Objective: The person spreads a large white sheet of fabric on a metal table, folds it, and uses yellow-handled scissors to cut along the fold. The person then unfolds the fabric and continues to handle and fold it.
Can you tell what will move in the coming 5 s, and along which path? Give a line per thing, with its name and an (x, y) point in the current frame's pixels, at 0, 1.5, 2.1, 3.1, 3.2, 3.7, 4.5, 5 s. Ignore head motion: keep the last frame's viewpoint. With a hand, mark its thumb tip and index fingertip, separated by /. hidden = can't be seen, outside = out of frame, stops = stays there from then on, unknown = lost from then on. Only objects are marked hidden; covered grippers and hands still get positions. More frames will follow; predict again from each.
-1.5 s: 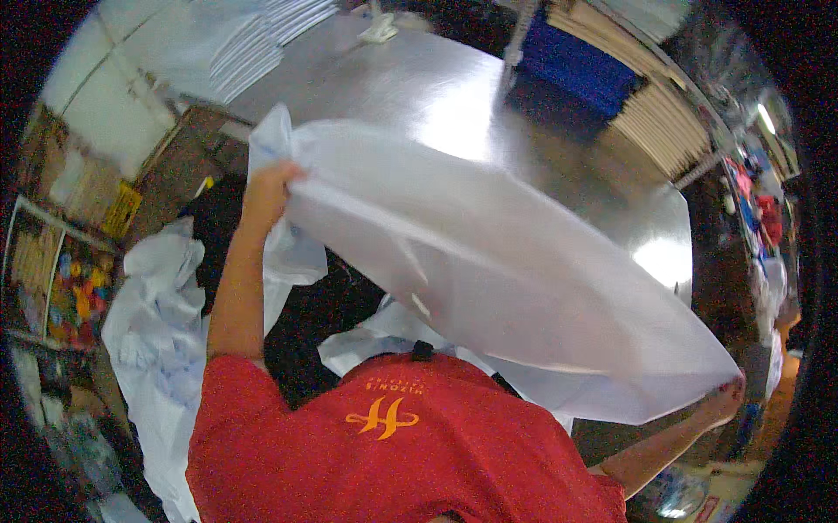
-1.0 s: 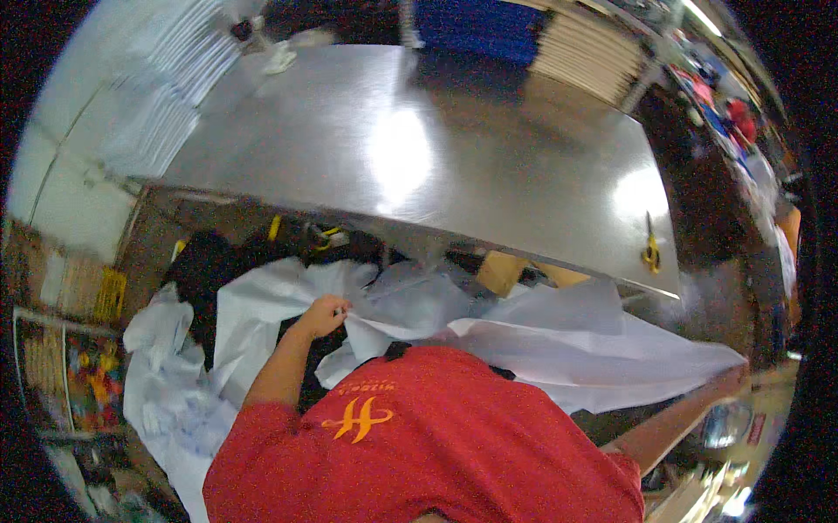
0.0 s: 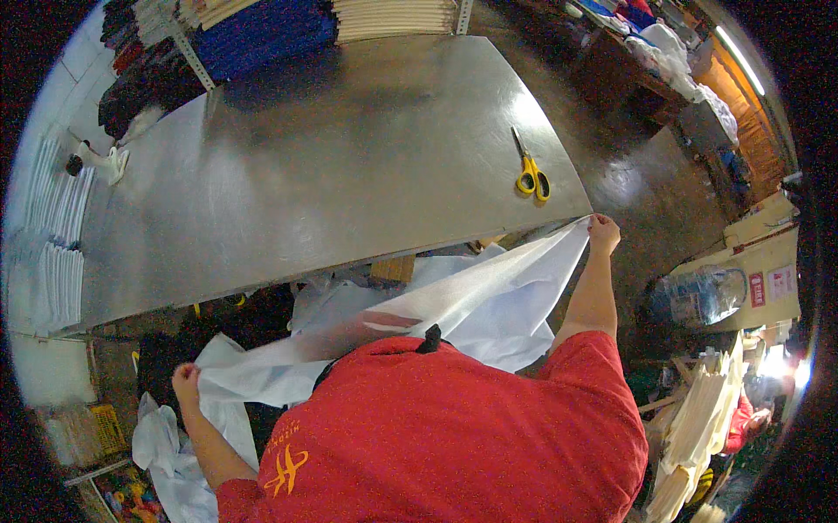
large white fabric sheet: (426, 311) (401, 304) (397, 339) (309, 430) (317, 439) (299, 453) (316, 442) (298, 490)
left hand: (195, 370)/(193, 369) (162, 317)/(158, 318) (261, 362)/(260, 360) (192, 442)/(192, 440) (197, 429)/(197, 426) (145, 424)/(142, 419) (170, 441)/(171, 439) (198, 415)/(192, 412)
right hand: (593, 215)/(594, 217) (587, 224)/(588, 223) (605, 332)/(611, 329) (506, 493)/(511, 493) (507, 493)/(512, 492) (565, 490)/(566, 486) (531, 500)/(527, 500) (417, 440)/(420, 426)

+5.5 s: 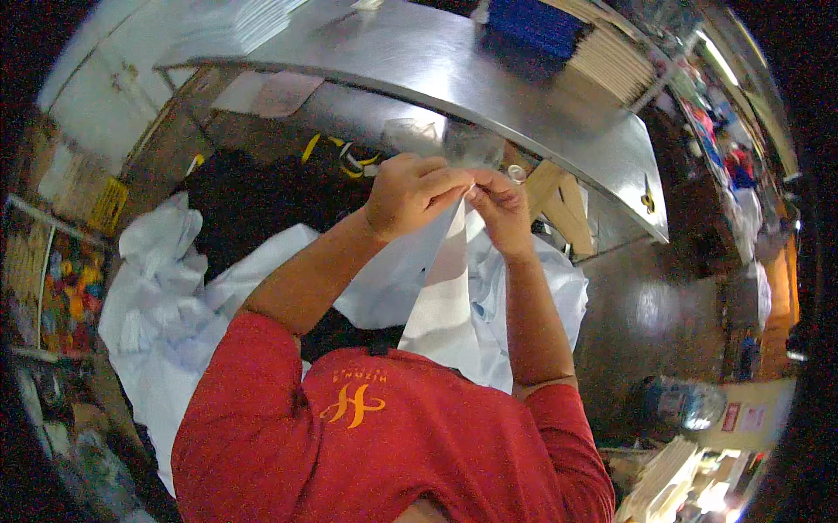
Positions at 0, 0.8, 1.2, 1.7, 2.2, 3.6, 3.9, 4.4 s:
large white fabric sheet: (439, 288) (498, 274) (368, 205) (376, 205) (457, 216) (571, 301) (581, 316) (577, 326)
left hand: (457, 185)/(459, 175) (382, 203)/(389, 195) (215, 223)/(215, 218) (225, 205)/(221, 201) (374, 281)/(369, 266) (390, 286)/(392, 283) (391, 287)/(391, 283) (342, 279)/(337, 277)
right hand: (464, 191)/(458, 174) (715, 235)/(711, 232) (561, 141)/(554, 139) (564, 64)/(563, 64) (538, 7)/(543, 5) unknown

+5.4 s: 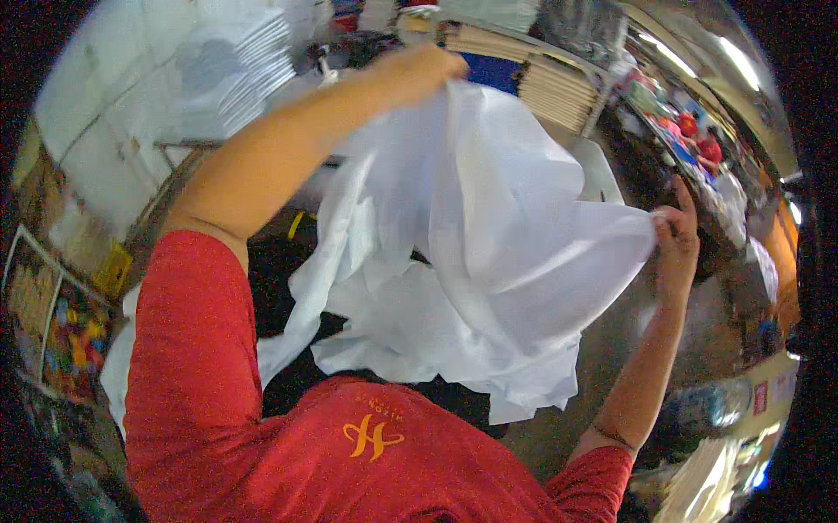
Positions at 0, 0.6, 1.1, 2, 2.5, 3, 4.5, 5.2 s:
large white fabric sheet: (478, 242) (440, 248) (372, 191) (322, 185) (372, 198) (360, 152) (358, 208) (413, 149)
left hand: (449, 82)/(454, 81) (320, 312)/(329, 268) (225, 295)/(224, 288) (386, 116)/(388, 102) (278, 324)/(254, 299) (305, 125)/(297, 116) (353, 178)/(352, 176) (290, 167)/(289, 163)
right hand: (659, 219)/(658, 213) (535, 120)/(531, 113) (565, 85)/(567, 84) (422, 129)/(423, 127) (493, 73)/(494, 74) (450, 128)/(451, 127) (367, 195)/(361, 194) (618, 74)/(623, 75)

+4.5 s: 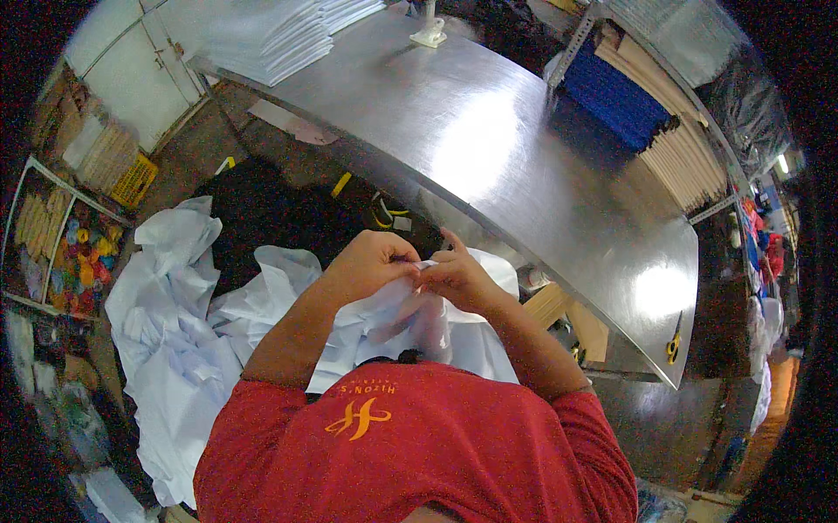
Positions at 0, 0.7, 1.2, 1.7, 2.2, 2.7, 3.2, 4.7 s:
large white fabric sheet: (406, 320) (520, 259) (585, 305) (656, 285) (725, 197) (701, 139) (640, 200) (586, 201)
left hand: (411, 272)/(411, 263) (320, 195)/(320, 188) (428, 254)/(431, 247) (547, 146)/(544, 146) unknown
right hand: (426, 288)/(418, 288) (786, 261)/(787, 257) unknown

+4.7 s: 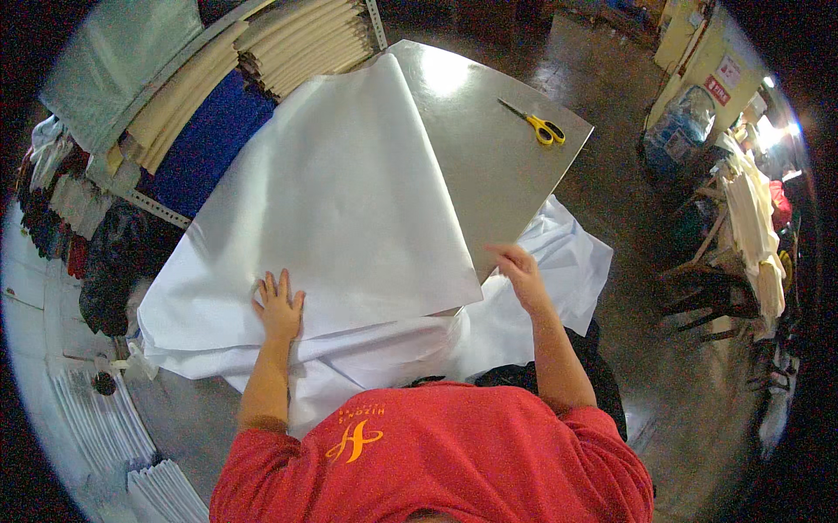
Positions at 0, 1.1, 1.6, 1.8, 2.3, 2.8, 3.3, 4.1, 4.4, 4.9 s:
large white fabric sheet: (334, 222) (329, 191) (319, 190) (321, 192) (318, 206) (328, 198) (327, 181) (332, 166) (328, 197) (329, 183)
left hand: (301, 297)/(282, 273) (436, 158)/(424, 138) (436, 152)/(424, 133) (436, 152)/(425, 133) (443, 179)/(433, 157) (446, 181)/(440, 158) (444, 125)/(430, 107) (417, 109)/(416, 90) (435, 193)/(443, 168) unknown
right hand: (487, 266)/(484, 250) (423, 273)/(434, 234) (428, 211)/(441, 180) (447, 257)/(458, 222) (473, 256)/(475, 229) (429, 241)/(445, 207) (427, 248)/(443, 215) (428, 250)/(441, 217) (434, 234)/(445, 202) (467, 221)/(471, 193)

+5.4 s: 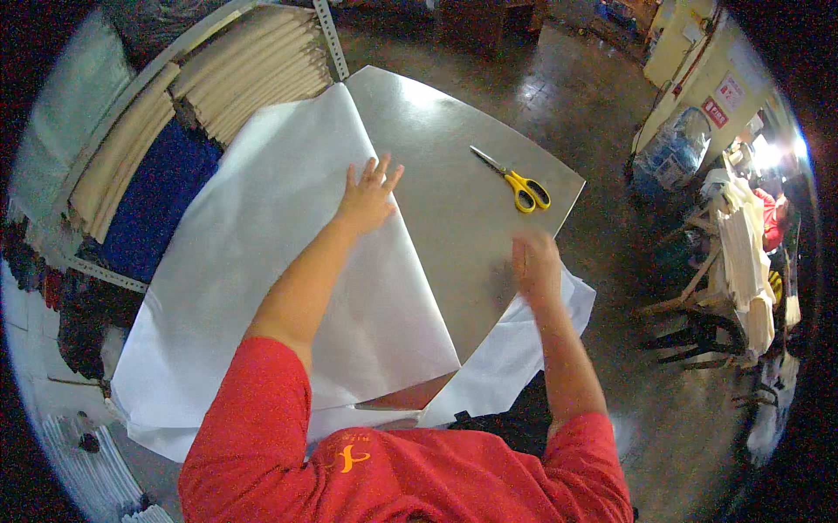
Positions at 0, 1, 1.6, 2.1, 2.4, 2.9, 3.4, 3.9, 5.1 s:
large white fabric sheet: (281, 255) (293, 298) (293, 315) (286, 328) (281, 330) (286, 326) (286, 324) (293, 325) (309, 335)
yellow-handled scissors: (517, 183) (481, 426) (464, 419) (452, 416) (451, 412) (453, 409) (448, 404) (449, 414) (439, 339)
left hand: (397, 202)/(398, 176) (435, 357)/(428, 351) (441, 364)/(441, 359) (427, 372)/(430, 372) (428, 376)/(429, 376) (430, 383)/(431, 380) (423, 383)/(424, 381) (426, 387)/(427, 383) (415, 413)/(417, 412)
right hand: (513, 249)/(514, 237) (493, 438)/(470, 426) (474, 425)/(450, 419) (458, 421)/(438, 415) (461, 421)/(448, 408) (459, 419)/(448, 407) (455, 414)/(446, 403) (455, 424)/(443, 409) (445, 340)/(433, 345)

